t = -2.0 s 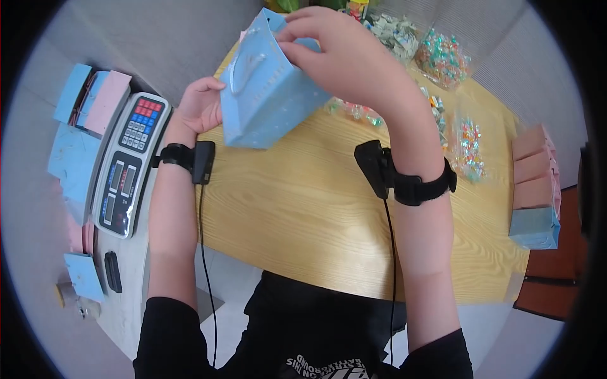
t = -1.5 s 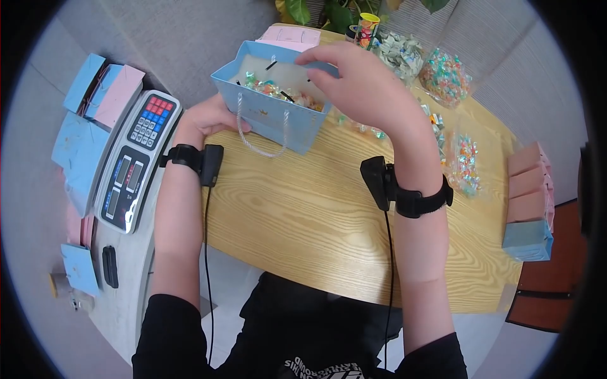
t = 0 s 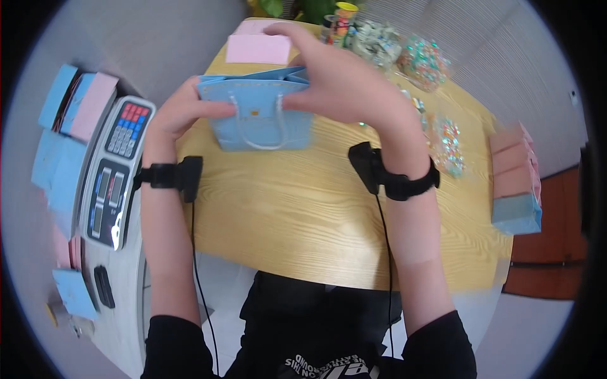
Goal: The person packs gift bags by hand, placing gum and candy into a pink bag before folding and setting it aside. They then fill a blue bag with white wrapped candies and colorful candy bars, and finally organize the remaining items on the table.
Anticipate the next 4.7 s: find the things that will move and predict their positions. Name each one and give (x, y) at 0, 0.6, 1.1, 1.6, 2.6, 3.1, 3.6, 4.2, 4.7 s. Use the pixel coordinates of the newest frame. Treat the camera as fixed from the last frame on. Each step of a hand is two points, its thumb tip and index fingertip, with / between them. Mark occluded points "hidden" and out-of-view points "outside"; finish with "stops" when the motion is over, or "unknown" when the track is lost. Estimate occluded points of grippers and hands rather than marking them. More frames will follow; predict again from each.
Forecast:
blue paper gift bag: (258, 109) (256, 134) (485, 215) (518, 145) (498, 139) stops
pink paper gift bag: (258, 45) (258, 45) (258, 45) (258, 45) (258, 45) (258, 45) (258, 45) (274, 39) (254, 48)
left hand: (229, 110)/(238, 93) (213, 123)/(225, 104) (486, 217)/(484, 183) (520, 129)/(517, 117) (425, 114)/(419, 80) (388, 117)/(368, 97) (376, 74)/(361, 70) (271, 50)/(268, 22) (265, 62)/(267, 43)
right hand: (295, 99)/(281, 73) (291, 114)/(276, 103) (509, 211)/(511, 190) (536, 142)/(533, 136) (492, 148)/(496, 146) (471, 146)/(469, 143) (452, 103)/(456, 91) (309, 67)/(314, 66) (339, 64)/(342, 59)

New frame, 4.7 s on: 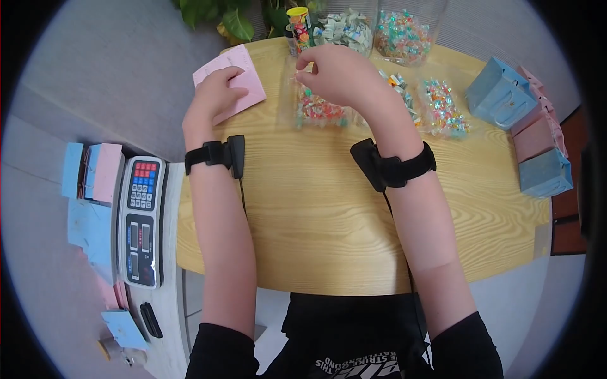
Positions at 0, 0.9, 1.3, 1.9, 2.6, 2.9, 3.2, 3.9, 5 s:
pink paper gift bag: (230, 81) (299, 9) (281, 22) (299, 37) (331, 55) (329, 59) (284, 51) (290, 146) (324, 148)
left hand: (242, 93)/(239, 73) (264, 7)/(241, 5) (214, 9)/(222, 0) (230, 3)/outside (277, 0)/(308, 5) (280, 0)/(316, 7) (222, 8)/(253, 5) (250, 101)/(288, 98) (295, 125)/(311, 125)
right hand: (301, 75)/(306, 67) outside (327, 8)/(344, 11) outside (338, 116)/(329, 84) (334, 132)/(322, 100) (296, 88)/(282, 63) (441, 89)/(437, 56) (426, 105)/(416, 78)

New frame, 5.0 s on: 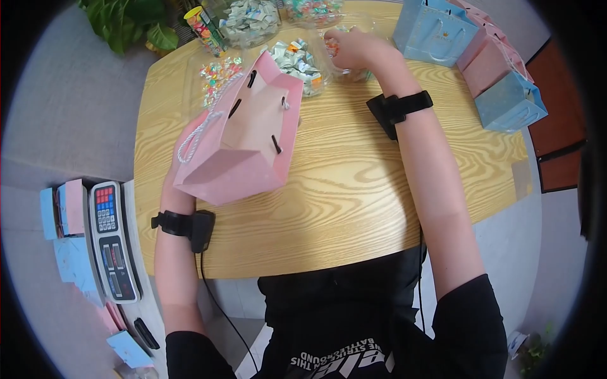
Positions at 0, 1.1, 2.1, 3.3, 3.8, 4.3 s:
pink paper gift bag: (242, 131) (256, 136) (238, 142) (251, 135) stops
handful of colorful candies: (334, 45) (350, 36) hidden hidden hidden hidden
right hand: (341, 59)/(327, 36) (348, 43)/(345, 38) (256, 137)/(253, 135) (321, 41)/(303, 30) (354, 70)/(336, 41) (349, 69)/(340, 50)

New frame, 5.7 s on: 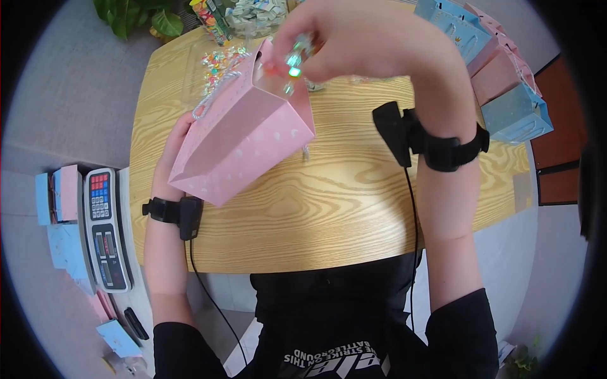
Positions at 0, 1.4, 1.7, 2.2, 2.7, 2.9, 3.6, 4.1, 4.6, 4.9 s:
pink paper gift bag: (243, 128) (248, 128) (247, 129) (248, 130) (249, 130) (249, 131) (266, 133) (273, 127) stops
handful of colorful candies: hidden hidden hidden hidden hidden hidden (349, 35) (349, 36) (354, 32) (358, 23)
left hand: (197, 108)/(218, 109) (196, 110)/(219, 110) (197, 111)/(218, 109) (202, 110)/(220, 109) (201, 110)/(220, 108) (201, 109)/(221, 108) (210, 108)/(240, 105) (214, 106)/(244, 105) stops
right hand: (308, 71)/(279, 60) (352, 34)/(340, 18) (368, 64)/(375, 61) (349, 53)/(356, 55) (346, 58)/(354, 57) (342, 58)/(343, 55) (354, 53)/(333, 25) (345, 49)/(336, 37) (345, 45)/(349, 31) (351, 35)/(351, 29)

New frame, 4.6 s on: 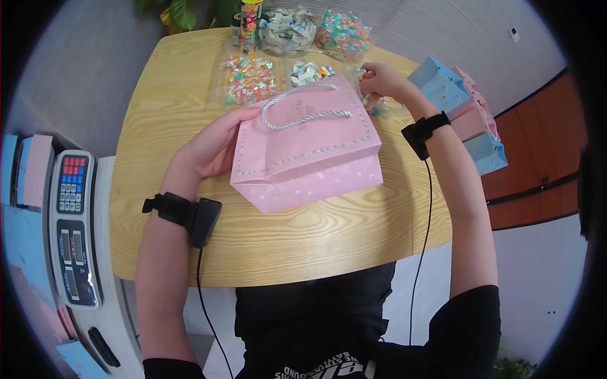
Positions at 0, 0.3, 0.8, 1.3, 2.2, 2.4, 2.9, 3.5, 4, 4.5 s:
pink paper gift bag: (306, 144) (305, 143) (298, 138) (291, 133) (300, 140) (303, 141) (300, 142) (183, 120) (157, 127) (152, 124)
handful of colorful candies: (366, 76) (375, 70) (377, 70) (370, 65) hidden hidden hidden hidden hidden hidden
right hand: (358, 85)/(359, 74) (369, 79)/(366, 73) (372, 76)/(369, 73) (358, 71)/(350, 64) (317, 171)/(289, 132) (318, 172)/(291, 137) (337, 138)/(318, 118) (273, 47)/(263, 37) (244, 96)/(237, 64) (252, 88)/(247, 79)

